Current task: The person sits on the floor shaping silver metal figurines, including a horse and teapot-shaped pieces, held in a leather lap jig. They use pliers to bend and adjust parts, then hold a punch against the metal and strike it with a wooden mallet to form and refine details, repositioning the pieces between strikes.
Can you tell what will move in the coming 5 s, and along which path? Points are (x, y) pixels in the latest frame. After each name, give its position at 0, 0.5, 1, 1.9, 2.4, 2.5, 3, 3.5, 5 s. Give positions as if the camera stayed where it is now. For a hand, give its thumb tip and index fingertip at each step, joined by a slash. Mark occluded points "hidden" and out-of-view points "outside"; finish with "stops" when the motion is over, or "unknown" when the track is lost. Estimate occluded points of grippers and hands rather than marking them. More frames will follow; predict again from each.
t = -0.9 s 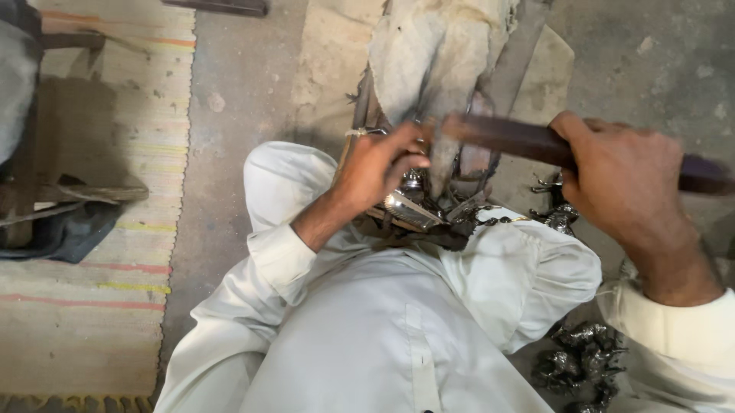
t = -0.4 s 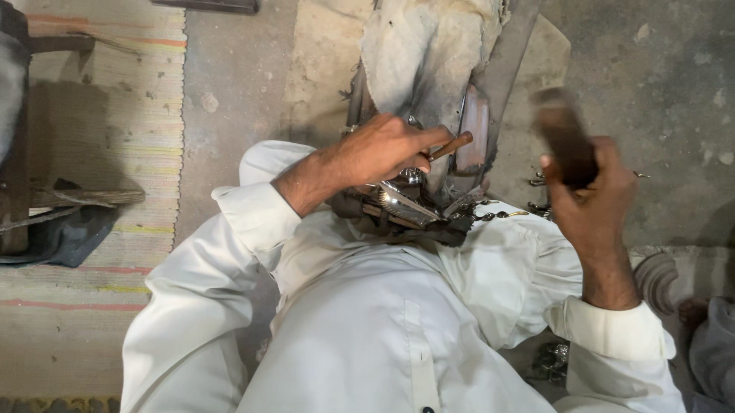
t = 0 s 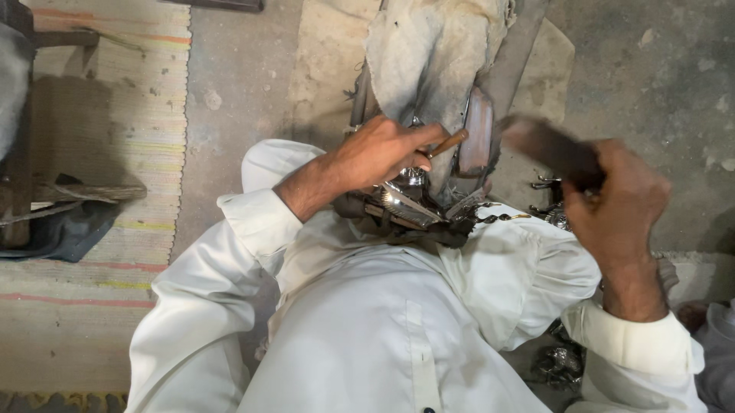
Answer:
dark wooden mallet bar: (574, 162) (576, 134) (553, 72) (559, 112) (558, 151) (538, 179) (542, 177) (518, 114) (638, 27)
small brown punch: (440, 148) (415, 128) (394, 113) (423, 136) (428, 157) (427, 162) (422, 148) (390, 111) outside
left hand: (432, 165)/(439, 141) (412, 148)/(416, 118) (403, 134)/(390, 110) (419, 157)/(422, 126) (414, 175)/(429, 149) (413, 178)/(427, 154) (413, 162)/(422, 135) (404, 132)/(384, 117) (493, 12)/outside
right hand: (566, 173)/(580, 153) (560, 149)/(558, 118) (531, 93)/(520, 63) (539, 135)/(565, 118) (534, 179)/(558, 167) (529, 185)/(535, 170) (528, 189)/(531, 164) (505, 124)/(510, 105) (617, 52)/(629, 21)

